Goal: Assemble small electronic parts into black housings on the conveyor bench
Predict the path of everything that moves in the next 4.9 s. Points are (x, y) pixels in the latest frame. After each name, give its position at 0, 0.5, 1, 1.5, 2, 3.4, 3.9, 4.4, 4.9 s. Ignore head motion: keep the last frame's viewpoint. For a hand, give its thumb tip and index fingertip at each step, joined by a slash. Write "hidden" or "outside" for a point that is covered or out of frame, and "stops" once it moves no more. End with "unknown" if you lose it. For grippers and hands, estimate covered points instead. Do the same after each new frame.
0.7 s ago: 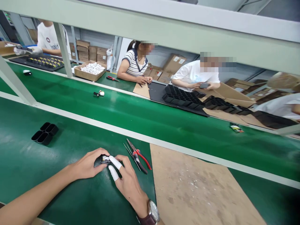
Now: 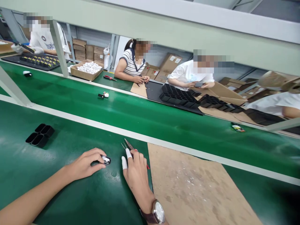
black plastic housing: (105, 160) (100, 161) (100, 159) (102, 162) (104, 164) (105, 165) (105, 163) (97, 162) (97, 163)
metal tweezers: (125, 148) (121, 150) (112, 158) (113, 160) (113, 162) hidden (117, 158) (125, 162) (124, 162)
left hand: (103, 165)/(103, 164) (104, 165)/(107, 157) (105, 163)/(106, 155) (106, 166)/(108, 157) (107, 168)/(110, 159) (106, 167)/(111, 161) (104, 167)/(106, 157) (103, 166)/(101, 161) (103, 166)/(100, 160)
right hand: (126, 157)/(125, 150) (128, 157)/(125, 154) (120, 166)/(114, 156) (121, 167)/(113, 158) (120, 168)/(112, 165) (122, 171)/(117, 176) (124, 162)/(118, 158) (111, 167)/(104, 158) (110, 167)/(103, 158)

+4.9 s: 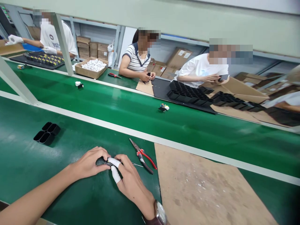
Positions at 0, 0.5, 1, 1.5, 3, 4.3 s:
black plastic housing: (103, 162) (113, 163) (115, 162) (113, 162) (108, 112) (178, 128)
white-capped circuit module: (109, 162) (114, 161) (116, 161) (113, 161) (110, 109) (180, 127)
metal tweezers: (131, 162) (128, 161) (133, 150) (137, 157) stops
black plastic housing: (54, 129) (54, 129) (54, 129) (54, 129) (54, 129) (61, 130)
left hand: (109, 165)/(106, 160) (110, 166)/(110, 164) (110, 166)/(110, 164) (110, 166)/(109, 165) (103, 111)/(102, 110) (64, 130)/(62, 134)
right hand: (116, 167)/(109, 158) (122, 167)/(119, 157) (144, 162)/(137, 159) (121, 167)/(114, 159) (116, 173)/(112, 168) (114, 171)/(108, 165)

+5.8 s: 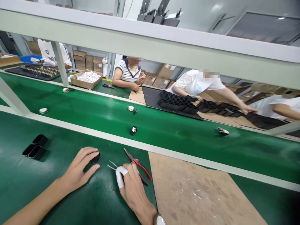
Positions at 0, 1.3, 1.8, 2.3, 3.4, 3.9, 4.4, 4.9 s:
metal tweezers: (116, 168) (126, 160) (132, 168) stops
white-capped circuit module: (44, 111) (44, 111) (44, 111) (73, 119) (116, 184) (110, 172) (109, 170) (106, 172)
left hand: (97, 164)/(100, 154) (84, 151)/(86, 155) (85, 147)/(84, 136) (79, 126)/(73, 116) (100, 169)/(106, 152) (106, 172)/(111, 157) stops
right hand: (121, 171)/(118, 171) (132, 165)/(128, 168) (121, 183)/(110, 180) (119, 184)/(110, 179) (118, 175)/(112, 168) (107, 184)/(109, 167) (112, 180)/(111, 166) (113, 177)/(111, 159)

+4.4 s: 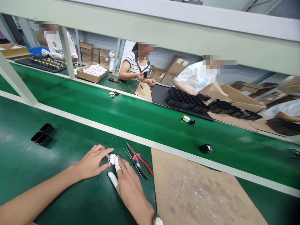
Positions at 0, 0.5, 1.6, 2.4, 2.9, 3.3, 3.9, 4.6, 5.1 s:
black plastic housing: hidden hidden (99, 154) (102, 159) (102, 161) stops
white-capped circuit module: (112, 159) (110, 160) (117, 163) (112, 165) (111, 164) (112, 165) (114, 167) (118, 168) (117, 168)
left hand: (108, 163)/(113, 150) (108, 163)/(113, 150) (102, 161)/(106, 145) (104, 165)/(111, 152) (106, 166)/(110, 155) (106, 167)/(111, 155) stops
right hand: (114, 170)/(113, 157) (115, 168)/(113, 151) (118, 165)/(117, 152) (116, 172)/(117, 158) (115, 174)/(115, 160) stops

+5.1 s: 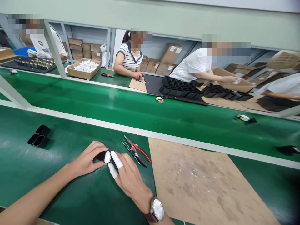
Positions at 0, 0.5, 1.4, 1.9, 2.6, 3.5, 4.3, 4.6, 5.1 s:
metal tweezers: (131, 153) (131, 153) (131, 153) (131, 153) (116, 154) (112, 159) (118, 152) (113, 152) (116, 154)
black plastic housing: (102, 156) (101, 158) (103, 160) (108, 161) (104, 157) (101, 160) (105, 158) (104, 159) (102, 158)
left hand: (106, 162)/(109, 150) (106, 165)/(109, 151) (102, 163)/(109, 154) (103, 163)/(107, 162) (103, 160)/(104, 150) (105, 163)/(107, 152) (102, 161)/(105, 152) (102, 161)/(105, 155) (102, 161)/(102, 154)
right hand: (113, 164)/(110, 151) (114, 166)/(109, 152) (110, 165)/(103, 158) (113, 162)/(112, 149) (121, 159)/(114, 151) (121, 166)/(116, 170) (125, 158)/(118, 153) (116, 159)/(111, 152) (110, 162)/(104, 155)

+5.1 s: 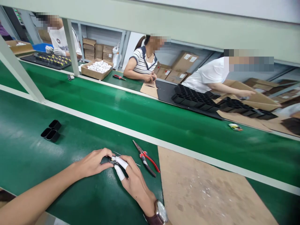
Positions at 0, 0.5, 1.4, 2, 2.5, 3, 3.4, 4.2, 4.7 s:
metal tweezers: (127, 159) (128, 158) (127, 151) (130, 151) (133, 153) (131, 156) (125, 162) stops
black plastic housing: (112, 161) (116, 162) (110, 148) (110, 146) (116, 147) (122, 149) (118, 150) (117, 148) (116, 148)
white-capped circuit module: (114, 160) (116, 160) hidden hidden hidden (123, 147) (119, 147) (117, 145) (117, 146)
left hand: (111, 164)/(111, 157) (113, 164)/(115, 164) (109, 146)/(109, 144) (109, 142)/(108, 141) unknown
right hand: (120, 166)/(115, 158) (120, 167)/(116, 158) (136, 165)/(128, 157) (135, 162)/(129, 156) (132, 160)/(133, 158) (130, 164)/(128, 155) (130, 169)/(124, 158) stops

